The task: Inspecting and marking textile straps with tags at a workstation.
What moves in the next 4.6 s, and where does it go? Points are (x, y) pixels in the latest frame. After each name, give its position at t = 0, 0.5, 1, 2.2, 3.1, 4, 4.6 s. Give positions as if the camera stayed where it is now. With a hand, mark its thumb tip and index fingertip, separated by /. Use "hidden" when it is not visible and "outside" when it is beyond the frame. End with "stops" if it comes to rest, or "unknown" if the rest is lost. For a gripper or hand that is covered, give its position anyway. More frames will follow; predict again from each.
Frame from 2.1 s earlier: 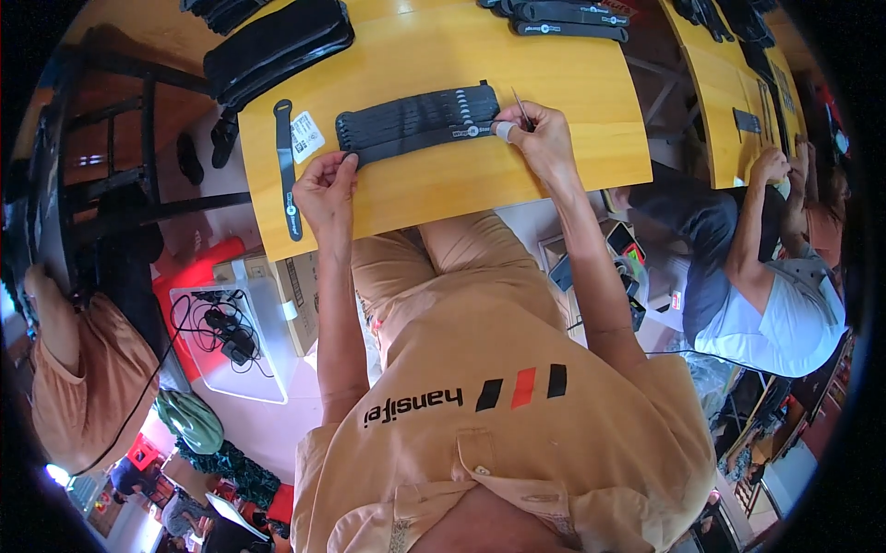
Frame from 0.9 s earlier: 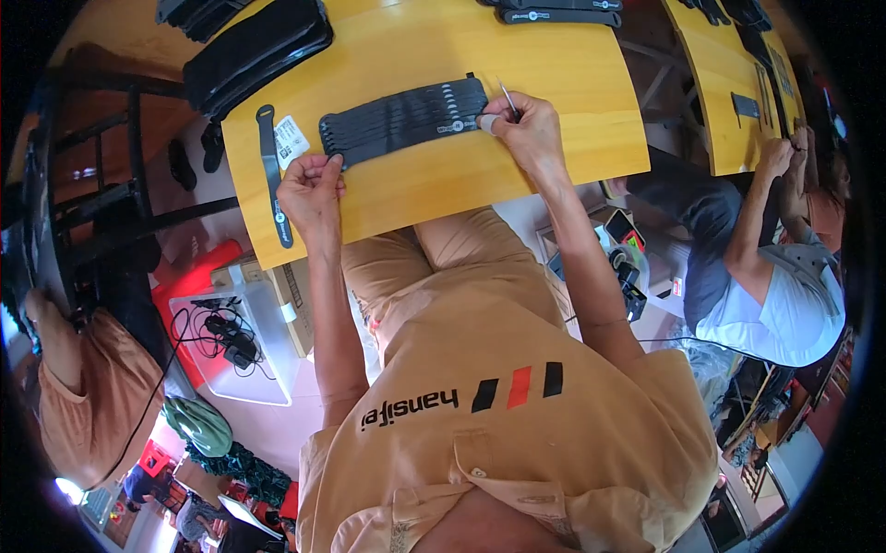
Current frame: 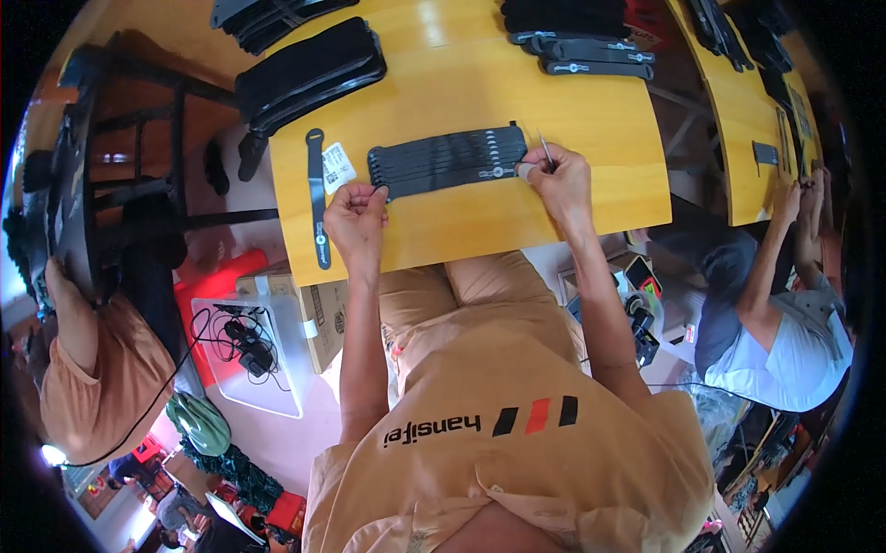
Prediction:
dark gray hook-and-loop strap with white logo: (317, 198) (317, 198) (317, 198) (317, 198) (327, 218) (257, 268) (263, 274)
awl with yellow handle: (550, 160) (545, 156) (542, 149) (545, 108) (404, 271) (382, 274) (388, 268)
left hand: (382, 189)/(375, 193) (379, 187)/(371, 191) (380, 188)/(358, 184) (426, 174)/(378, 135) (338, 224)/(343, 213) (296, 260)/(308, 233) (306, 264)/(310, 236)
right hand: (522, 166)/(526, 164) (519, 164)/(523, 161) (518, 163)/(528, 163) (520, 103)/(526, 91) (388, 277)/(373, 265) (394, 273)/(353, 231) (400, 267)/(357, 228)

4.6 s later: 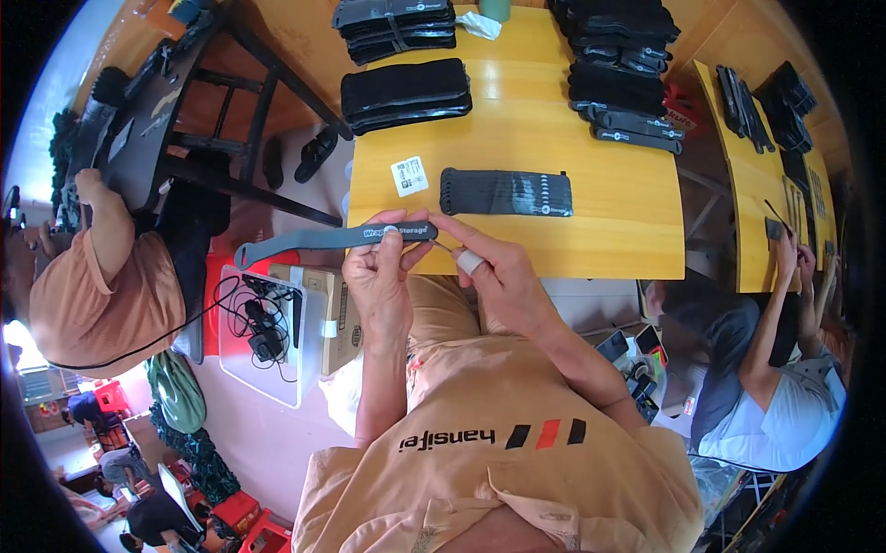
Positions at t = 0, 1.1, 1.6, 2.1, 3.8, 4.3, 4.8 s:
dark gray hook-and-loop strap with white logo: (336, 238) (346, 255) (364, 254) (371, 262) (397, 300) (356, 283) (371, 236)
left hand: (393, 229)/(400, 211) (406, 232)/(402, 218) (398, 237)/(398, 225) (423, 230)/(415, 218) (437, 231)/(421, 234) (438, 238)/(425, 236) (444, 245)/(444, 241)
right hand: (465, 257)/(441, 215) (462, 261)/(444, 219) (462, 266)/(439, 224) (467, 258)/(454, 215) (467, 252)/(459, 220) (490, 258)/(459, 222) (490, 273)/(464, 246)

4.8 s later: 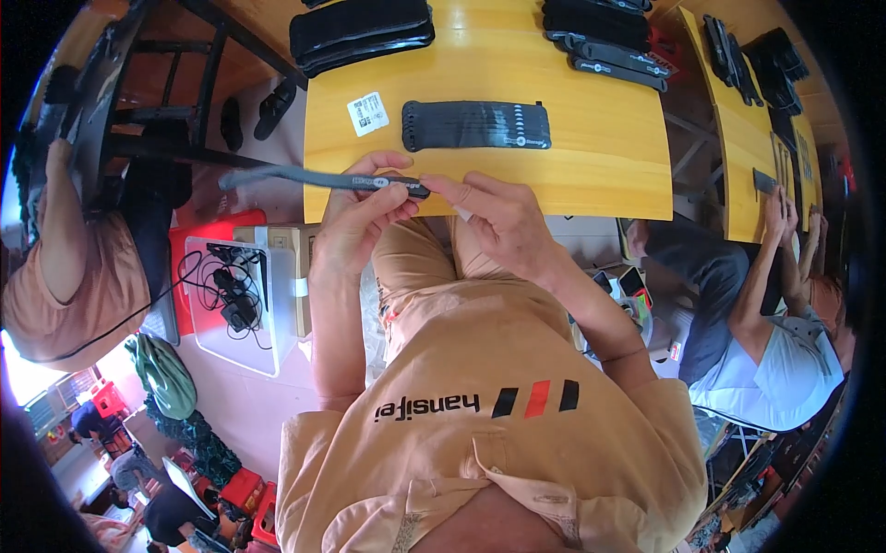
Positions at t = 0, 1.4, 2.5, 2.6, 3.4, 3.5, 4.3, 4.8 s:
dark gray hook-and-loop strap with white logo: (325, 180) (397, 147) (443, 204) (438, 213) (180, 227) (198, 209) (343, 154) (339, 156)
dark gray hook-and-loop strap with white logo: hidden hidden hidden hidden (706, 162) (705, 205) (647, 185) (496, 235)
awl with yellow handle: hidden hidden (485, 221) (492, 238) (712, 240) (698, 247) (679, 239) (543, 316)
left hand: (406, 181)/(406, 176) (423, 188)/(422, 211) (474, 229)/(447, 256) (468, 229)/(448, 262) (167, 248)/(179, 271) (181, 235)/(195, 242) (319, 201)/(322, 203) (480, 232)/(498, 275)
right hand: (462, 210)/(430, 180) (465, 226)/(434, 195) (477, 223)/(482, 246) (481, 222)/(487, 248) (753, 201)/(742, 228) (750, 206)/(738, 232) (724, 206)/(714, 227) (547, 318)/(571, 300)

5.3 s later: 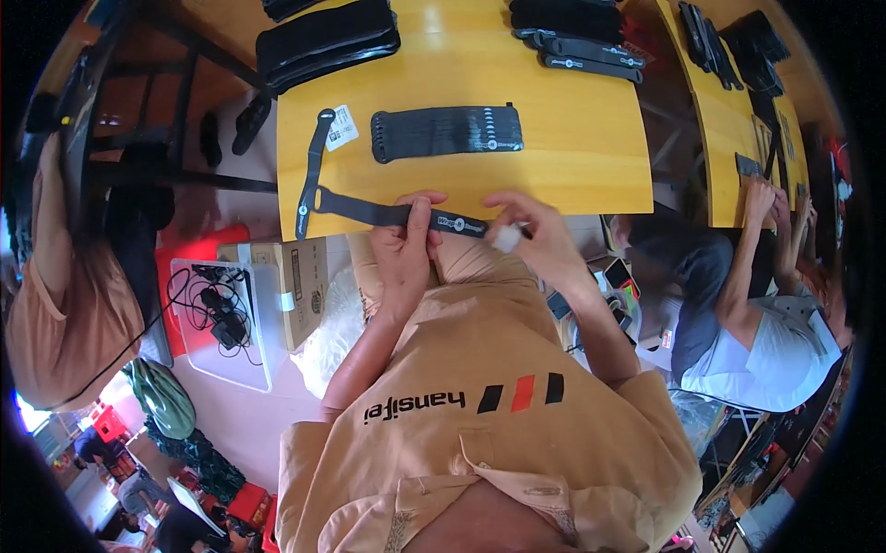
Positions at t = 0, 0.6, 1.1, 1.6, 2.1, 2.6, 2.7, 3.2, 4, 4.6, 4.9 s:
dark gray hook-and-loop strap with white logo: (401, 216) (433, 203) (451, 166) (449, 155) stops
awl with yellow handle: (532, 263) (539, 211) (557, 165) (544, 152) (543, 153) (542, 150) stops
left hand: (424, 199)/(441, 201) (395, 192)/(413, 191) (379, 168)/(378, 163) (382, 157)/(375, 156) stops
right hand: (488, 235)/(487, 214) (517, 210)/(510, 210) (528, 165)/(527, 164) (521, 155)/(522, 153) (519, 154)/(521, 150) (519, 153)/(521, 149) (518, 153)/(519, 149) (521, 152)/(522, 148) (519, 151)/(521, 148) (520, 149)/(521, 148) (530, 146)/(529, 146)

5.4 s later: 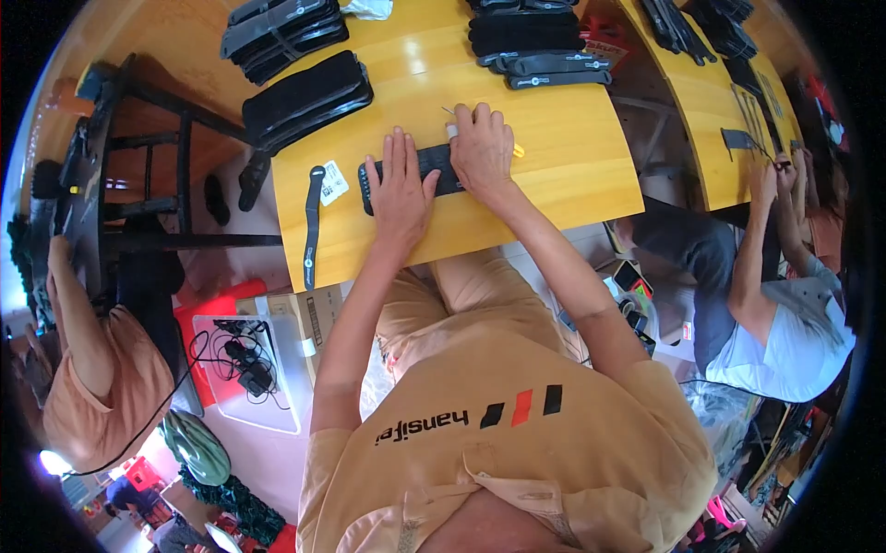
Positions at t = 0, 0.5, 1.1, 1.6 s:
dark gray hook-and-loop strap with white logo: (313, 227) (313, 227) (308, 240) (382, 267)
awl with yellow handle: (498, 137) (498, 145) (527, 115) hidden
left hand: (433, 172)/(406, 139) (412, 180)/(386, 145) (306, 215)/(298, 215) (380, 246)/(371, 247)
right hand: (456, 127)/(463, 115) (449, 135)/(456, 122) (505, 122)/(508, 119) (439, 261)/(431, 266)

